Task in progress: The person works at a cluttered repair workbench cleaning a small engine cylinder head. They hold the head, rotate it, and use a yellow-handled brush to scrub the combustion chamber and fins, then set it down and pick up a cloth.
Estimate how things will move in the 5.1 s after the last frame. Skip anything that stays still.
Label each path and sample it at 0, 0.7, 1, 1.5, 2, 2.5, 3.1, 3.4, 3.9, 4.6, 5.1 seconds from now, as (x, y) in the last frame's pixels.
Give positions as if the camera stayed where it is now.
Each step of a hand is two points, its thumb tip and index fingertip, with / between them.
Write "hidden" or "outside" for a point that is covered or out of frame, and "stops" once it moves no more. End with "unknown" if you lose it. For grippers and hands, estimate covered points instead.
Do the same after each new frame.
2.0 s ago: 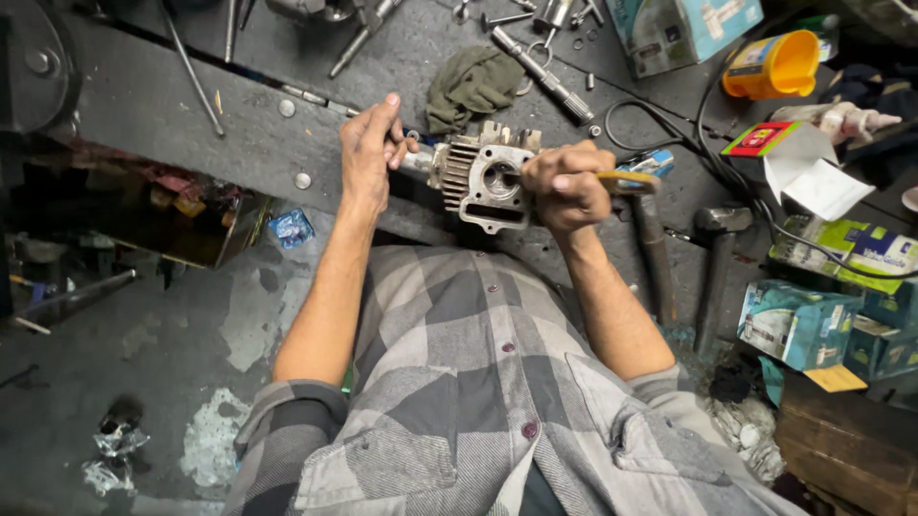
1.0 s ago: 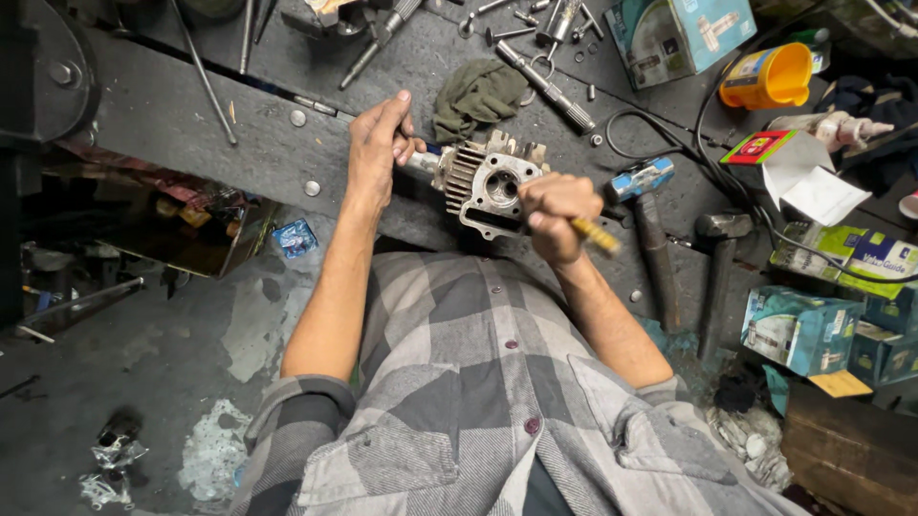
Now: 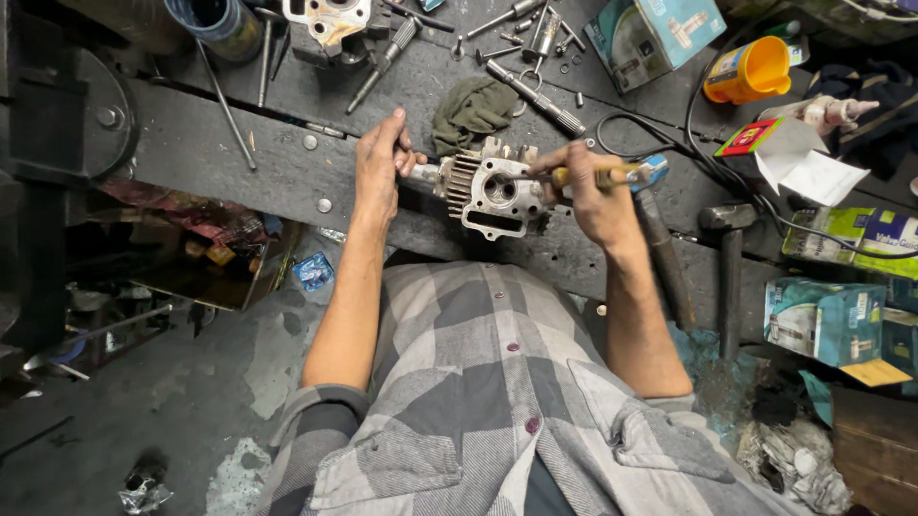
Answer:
yellow-handled cleaning tool: (581, 175) (583, 214) (591, 210) (585, 207) (585, 206) (583, 205) (569, 217) (583, 216) (595, 204) (594, 196) (578, 210)
left hand: (398, 106)/(406, 140) (396, 117)/(403, 151) (397, 120)/(403, 153) (395, 122)/(402, 154) (395, 121)/(402, 155) (395, 121)/(401, 155) (401, 122)/(405, 156) (402, 124)/(406, 158) (399, 125)/(404, 160) (399, 124)/(404, 158) (392, 127)/(398, 160)
right hand: (578, 143)/(536, 172) (540, 195)/(531, 208) (548, 191)/(535, 205) (548, 188)/(534, 206) (548, 187)/(535, 205) (544, 184)/(534, 204) (525, 199)/(528, 214) (534, 192)/(529, 205) (551, 198)/(548, 217) (549, 184)/(539, 204) (541, 189)/(529, 208)

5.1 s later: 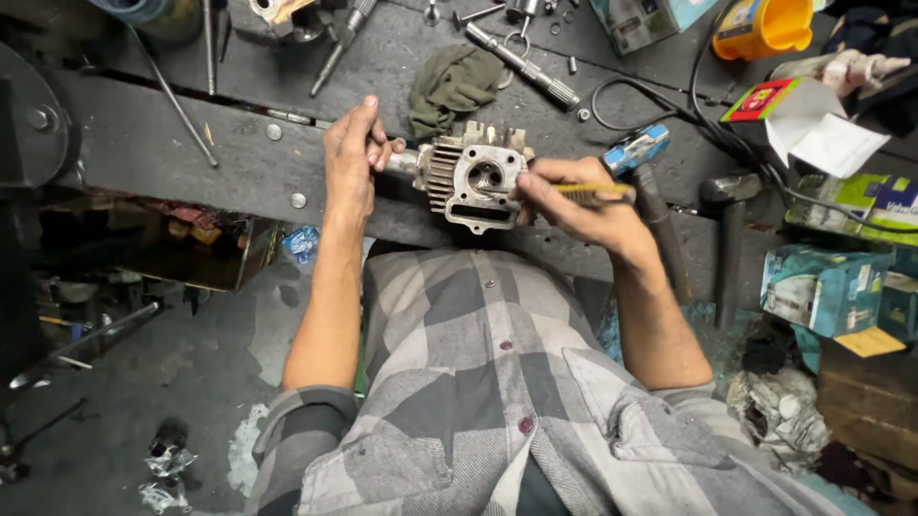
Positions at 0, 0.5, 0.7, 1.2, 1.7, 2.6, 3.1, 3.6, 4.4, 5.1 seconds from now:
yellow-handled cleaning tool: (571, 191) (561, 184) (558, 178) (553, 166) (559, 163) (571, 189) (575, 172) (571, 157) (583, 166) (553, 194)
right hand: (531, 170)/(520, 189) (511, 176)/(505, 193) (511, 167)/(502, 191) (511, 160)/(503, 185) (514, 149)/(501, 162) (529, 166)/(526, 192) (535, 157)/(531, 189) (521, 147)/(523, 178) (535, 156)/(541, 188) (515, 165)/(531, 185)

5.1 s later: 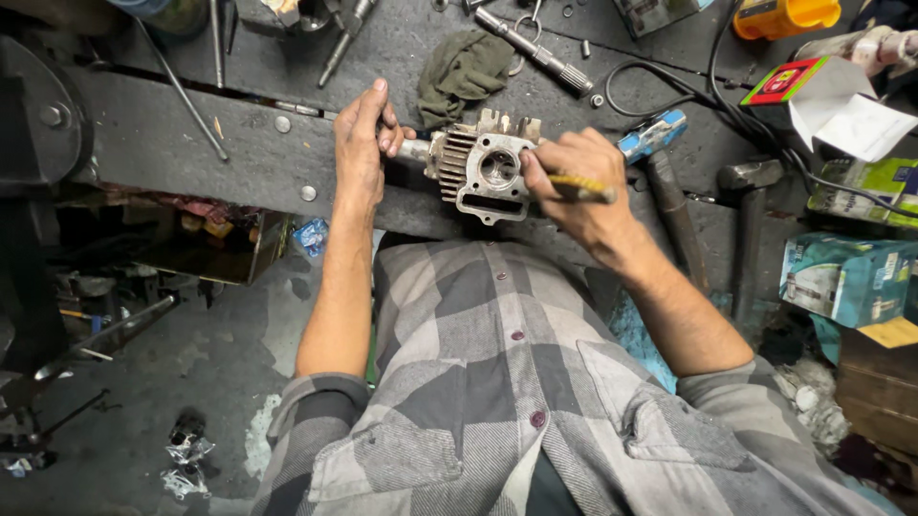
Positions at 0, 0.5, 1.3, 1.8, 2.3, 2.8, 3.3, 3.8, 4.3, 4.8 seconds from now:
finned metal cylinder head with intake pipe: (488, 169) (476, 175) (513, 153) (514, 132) (528, 121) (529, 122) (516, 102) (520, 114) (531, 112) (528, 113)
yellow-handled cleaning tool: (565, 183) (695, 169) (655, 156) (615, 135) (608, 117) (688, 147) (580, 120) (566, 65) (636, 112) (639, 117)
left hand: (375, 85)/(389, 122) (434, 209)/(412, 166) (522, 193)/(431, 141) (548, 182)/(456, 115) (555, 172)/(470, 88) (556, 167)/(469, 84) (538, 158)/(466, 76) (544, 164)/(470, 69) stops
right hand: (526, 154)/(542, 174) (707, 162)/(659, 152) (631, 128)/(634, 165) (591, 120)/(612, 145) (575, 114)/(597, 136) (659, 127)/(654, 149) (555, 100)/(556, 116) (538, 65)/(558, 99) (622, 101)/(623, 124) (619, 106)/(620, 128)

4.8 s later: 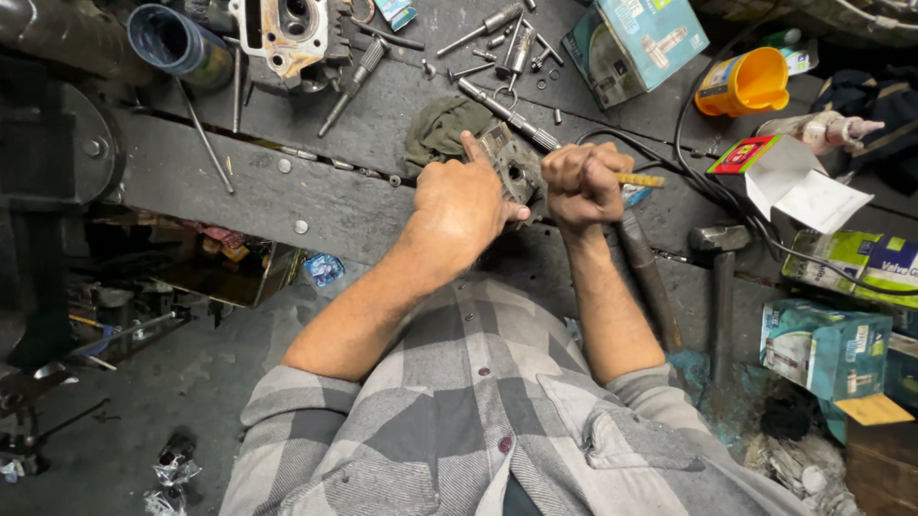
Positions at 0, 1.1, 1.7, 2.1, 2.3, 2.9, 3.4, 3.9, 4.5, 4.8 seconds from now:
finned metal cylinder head with intake pipe: (512, 168) (519, 168) (489, 187) (464, 201) (463, 207) (472, 212) (474, 216) (476, 221) (486, 220) (487, 221)
yellow-handled cleaning tool: (610, 178) (602, 165) (587, 189) (539, 173) (522, 172) (514, 156) (495, 144) (496, 169) (556, 157) (548, 156)
left hand: (527, 219)/(461, 133) (524, 213)/(481, 117) (478, 223)/(438, 131) (457, 242)/(414, 162) (458, 245)/(415, 167) (468, 250)/(427, 168) (471, 251)/(429, 171) (473, 255)/(435, 174) stops
right hand: (589, 167)/(594, 187) (576, 149)/(583, 181) (564, 173)/(568, 205) (513, 158)/(524, 194) (484, 172)/(504, 200) (475, 150)/(499, 183) (462, 146)/(487, 174) (457, 167)/(486, 195) (529, 150)/(547, 187) (512, 150)/(535, 183)

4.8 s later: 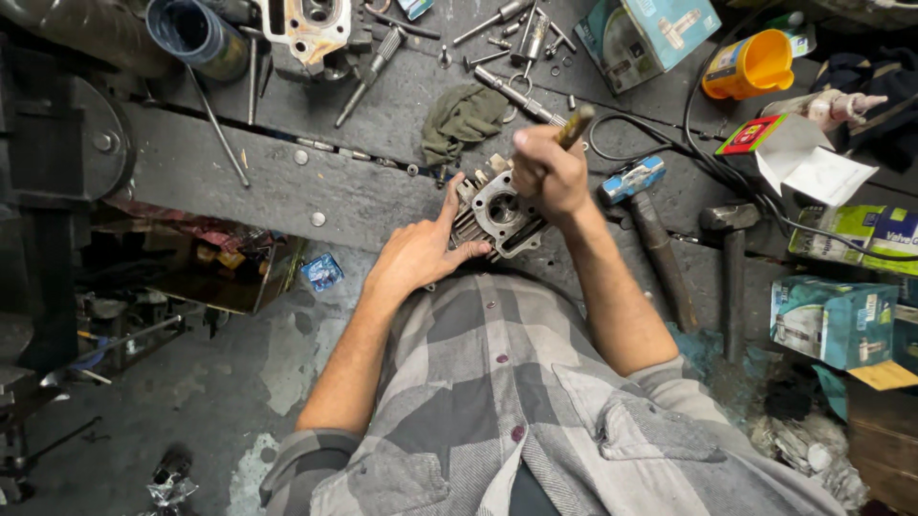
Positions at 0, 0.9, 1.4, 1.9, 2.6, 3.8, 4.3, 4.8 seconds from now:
finned metal cylinder head with intake pipe: (498, 212) (507, 212) (514, 216) (517, 214) (517, 215) (510, 212) (512, 206) (514, 214)
yellow-handled cleaning tool: (561, 143) (561, 135) (552, 126) (663, 193) (584, 253) (597, 242) (520, 208) (228, 120)
left hand: (488, 248)/(452, 169) (493, 248)/(464, 168) (497, 249)/(474, 171) (492, 252)/(472, 173) (490, 252)/(473, 171) (483, 247)/(468, 170) (477, 211)/(484, 140) (264, 99)/(244, 75)
right hand: (526, 138)/(548, 170) (516, 140)/(545, 166) (522, 151)/(556, 173) (633, 170)/(593, 191) (543, 232)/(546, 233) (556, 225)/(549, 224) (487, 225)/(512, 159) (547, 192)/(549, 147)

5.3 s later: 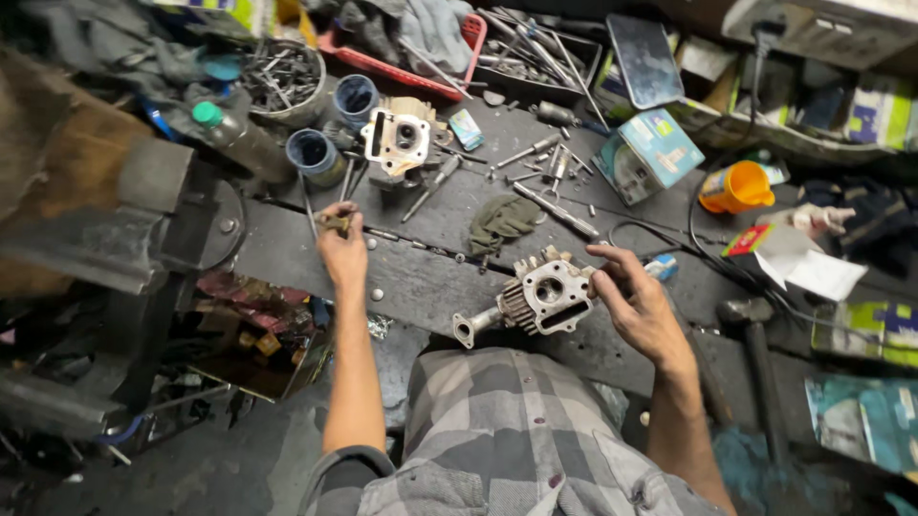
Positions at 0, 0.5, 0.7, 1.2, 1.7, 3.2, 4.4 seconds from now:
olive green cloth: (502, 224) (502, 224) (502, 224) (502, 224) (508, 222) (641, 387) hidden
left hand: (360, 203)/(350, 194) (370, 223)/(355, 222) (473, 260)/(472, 246) (479, 257)/(484, 237) (495, 246)/(494, 206) (627, 364)/(643, 356) (454, 267)/(453, 267)
right hand: (594, 279)/(590, 251) (635, 298)/(637, 275) (621, 318)/(623, 298) (629, 393)/(632, 374) (672, 351)/(670, 335) (632, 412)/(588, 388) (496, 277)/(480, 268)

